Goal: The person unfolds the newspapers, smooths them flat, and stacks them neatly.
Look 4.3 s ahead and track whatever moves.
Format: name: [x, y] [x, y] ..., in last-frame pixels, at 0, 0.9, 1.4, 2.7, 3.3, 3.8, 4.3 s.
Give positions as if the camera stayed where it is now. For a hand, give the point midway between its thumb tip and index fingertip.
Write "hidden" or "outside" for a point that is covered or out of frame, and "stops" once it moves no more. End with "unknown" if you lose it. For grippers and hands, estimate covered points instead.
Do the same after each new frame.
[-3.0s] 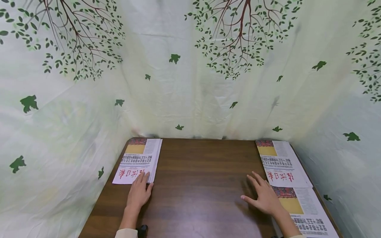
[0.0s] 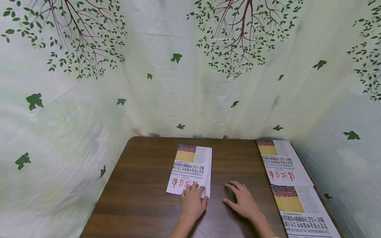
Chinese newspaper: [190, 170] [204, 173] [205, 174] [205, 173] [208, 176] [211, 177] [211, 177]
left hand: [200, 192] [215, 197] [213, 197] [210, 191] [205, 189] [195, 190] [189, 188]

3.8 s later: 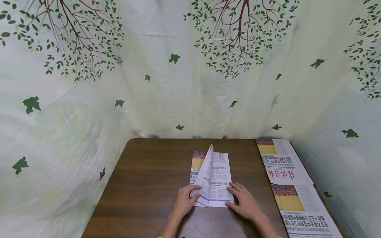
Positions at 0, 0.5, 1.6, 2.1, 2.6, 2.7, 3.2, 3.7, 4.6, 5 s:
Chinese newspaper: [211, 178] [211, 178] [206, 180] [203, 179] stops
left hand: [195, 191] [188, 189] [176, 191] [169, 192] [164, 193] [164, 193] [159, 190] [158, 190] [156, 189] [157, 192]

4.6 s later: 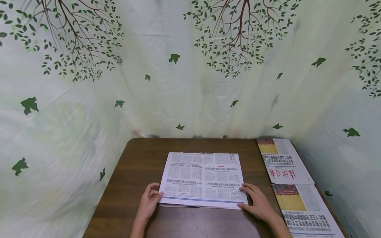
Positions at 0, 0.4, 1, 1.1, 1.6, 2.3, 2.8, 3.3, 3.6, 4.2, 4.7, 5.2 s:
Chinese newspaper: [202, 180] [203, 180] [204, 181] [204, 181] [204, 182] [204, 182] [205, 184] [204, 184] [204, 185] [207, 192] stops
left hand: [157, 189] [158, 192] [162, 192] [162, 191] [160, 188] [159, 187] [160, 189] [159, 187] [161, 182] [162, 184] [161, 179] [160, 172]
right hand: [232, 196] [233, 197] [234, 197] [234, 197] [236, 194] [241, 189] [238, 190] [239, 188] [239, 189] [242, 185] [242, 182] [240, 179]

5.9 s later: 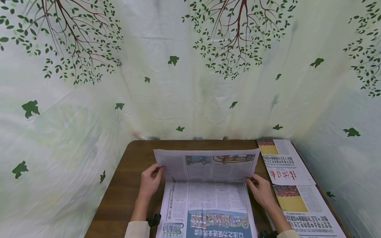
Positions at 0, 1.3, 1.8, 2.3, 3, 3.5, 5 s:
Chinese newspaper: [207, 190] [207, 184] stops
left hand: [159, 168] [163, 175] [163, 176] [162, 174] [163, 176] [165, 177] [170, 180]
right hand: [241, 178] [237, 181] [238, 181] [238, 181] [238, 180] [238, 180] [240, 187]

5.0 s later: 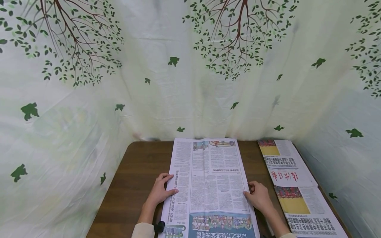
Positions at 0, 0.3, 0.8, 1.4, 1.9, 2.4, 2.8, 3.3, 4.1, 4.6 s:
left hand: [170, 182] [170, 182] [171, 183] [191, 190] [207, 189] [228, 192] [233, 190] [238, 191] [233, 189] [233, 186]
right hand: [241, 188] [243, 195] [241, 202] [241, 201] [241, 201] [240, 200] [239, 199] stops

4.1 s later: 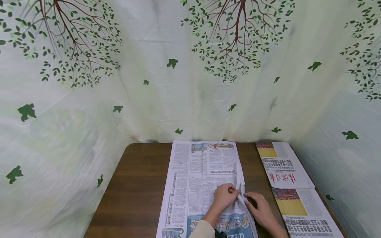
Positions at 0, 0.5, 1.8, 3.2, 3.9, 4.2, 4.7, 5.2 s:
left hand: [231, 191] [231, 187] [230, 193] [196, 194] [178, 193] [171, 195] [165, 198] [157, 200]

